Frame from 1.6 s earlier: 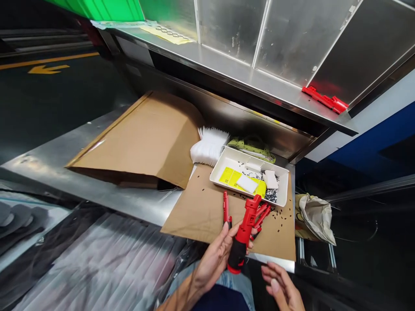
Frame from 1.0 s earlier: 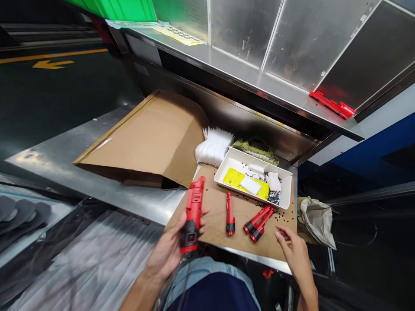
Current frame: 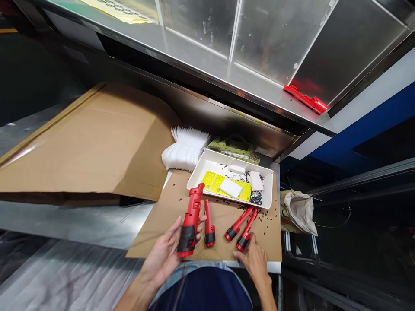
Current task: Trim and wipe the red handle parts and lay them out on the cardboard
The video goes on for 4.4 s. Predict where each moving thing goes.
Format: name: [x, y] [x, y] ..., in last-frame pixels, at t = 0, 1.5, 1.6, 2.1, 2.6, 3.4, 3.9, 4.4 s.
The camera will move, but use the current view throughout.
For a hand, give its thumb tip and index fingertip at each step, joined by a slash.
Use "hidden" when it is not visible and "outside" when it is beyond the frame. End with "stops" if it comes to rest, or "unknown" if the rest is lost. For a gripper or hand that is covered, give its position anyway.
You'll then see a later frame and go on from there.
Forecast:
red handle part with black grip: [191, 221] [230, 224] [233, 227] [231, 236] [233, 237] [237, 239] stops
small metal nail clippers: hidden [271, 242] [266, 254] [245, 275] [241, 276] [250, 279] [245, 277] [263, 281]
left hand: [187, 221]/[200, 214] [223, 216]/[238, 205] [228, 219]/[242, 207] [228, 231]/[241, 216] [229, 231]/[244, 215] [234, 229]/[247, 217] [235, 231]/[248, 217] [236, 228]/[250, 217]
right hand: [240, 253]/[250, 237] [272, 252]/[281, 243] [266, 267]/[277, 260] [244, 284]/[255, 286] [242, 283]/[251, 286] [252, 289]/[266, 290] [244, 289]/[258, 290] [255, 296]/[268, 302]

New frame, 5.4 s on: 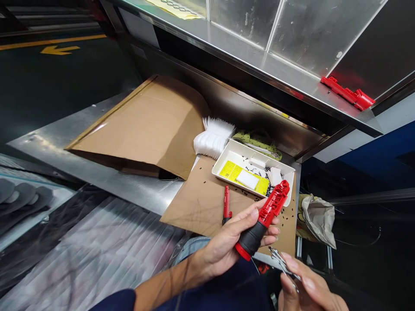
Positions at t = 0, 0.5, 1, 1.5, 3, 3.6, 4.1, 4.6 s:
small metal nail clippers: [283, 265] [269, 256] [283, 262] [271, 256] [275, 257] [287, 263] [274, 257] [284, 260]
right hand: [279, 270]/[295, 279] [265, 266]/[281, 266] [277, 270]/[292, 276] [266, 264]/[282, 263] [271, 268]/[290, 269] [279, 271]/[295, 276] [269, 267]/[285, 268] [277, 270]/[295, 271]

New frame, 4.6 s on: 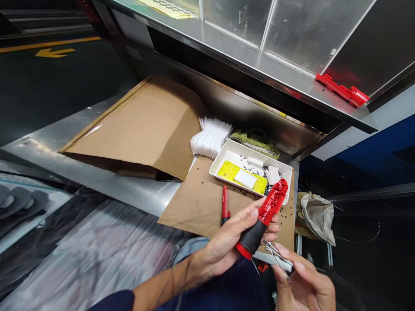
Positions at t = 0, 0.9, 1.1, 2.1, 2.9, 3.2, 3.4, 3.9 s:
red handle part with black grip: [263, 219] [264, 217] [263, 215] [227, 180] [228, 199] [229, 204] [231, 205] [234, 226]
small metal nail clippers: [278, 258] [282, 254] [273, 251] [259, 181] stops
left hand: [262, 210]/[274, 203] [262, 207]/[276, 201] [261, 206]/[275, 199] [228, 188]/[234, 179] [250, 217]/[248, 205] [254, 216]/[252, 208] [254, 219]/[254, 210] [251, 227]/[257, 217]
right hand: [273, 268]/[290, 269] [282, 266]/[299, 268] [269, 260]/[287, 260] [267, 187]/[264, 183] [258, 212]/[254, 215] [257, 211]/[253, 216] [260, 211]/[258, 220] [257, 210]/[263, 220]

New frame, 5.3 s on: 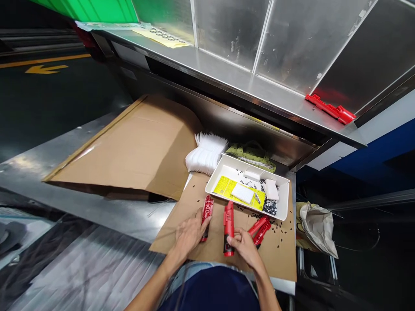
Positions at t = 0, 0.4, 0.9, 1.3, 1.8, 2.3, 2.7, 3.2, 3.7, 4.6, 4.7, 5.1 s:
red handle part with black grip: hidden [231, 218] [232, 210] [253, 213] [255, 225] [253, 229] [257, 232] [261, 231] [262, 231] [267, 231] stops
small metal nail clippers: [257, 199] [257, 199] [265, 194] [275, 245] [264, 264] [262, 267] [274, 276] [268, 271] [272, 273] [272, 269] [284, 275] [272, 270]
left hand: [210, 217]/[205, 210] [229, 210]/[240, 208] [232, 205]/[244, 202] [252, 207]/[260, 201] [254, 212]/[264, 204] [256, 215]/[266, 207] [259, 216]/[270, 209] [262, 217]/[271, 211] [264, 218]/[272, 209] [269, 220]/[275, 210] stops

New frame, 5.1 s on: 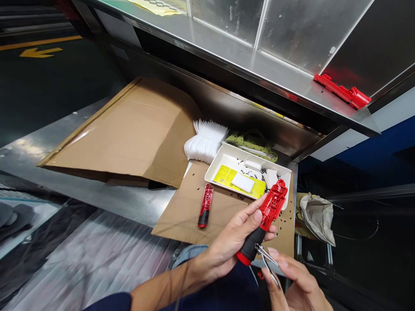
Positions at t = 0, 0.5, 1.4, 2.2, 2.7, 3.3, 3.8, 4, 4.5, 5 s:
small metal nail clippers: [268, 261] [278, 263] [270, 261] [271, 261] [273, 265] [282, 269] [273, 267] [277, 271] [274, 285] [272, 301]
left hand: [269, 210]/[273, 197] [268, 208]/[275, 199] [269, 210]/[273, 199] [269, 210]/[275, 200] [268, 209]/[277, 201] [268, 210]/[277, 200] [267, 211]/[278, 201] [266, 210]/[278, 202] [263, 205]/[276, 203] [258, 202]/[273, 203]
right hand: [268, 265]/[274, 267] [277, 272]/[286, 274] [270, 266]/[275, 273] [270, 266]/[276, 269] [272, 271]/[281, 272] [276, 277]/[287, 280] [271, 269]/[279, 272] [276, 279]/[285, 286] unknown

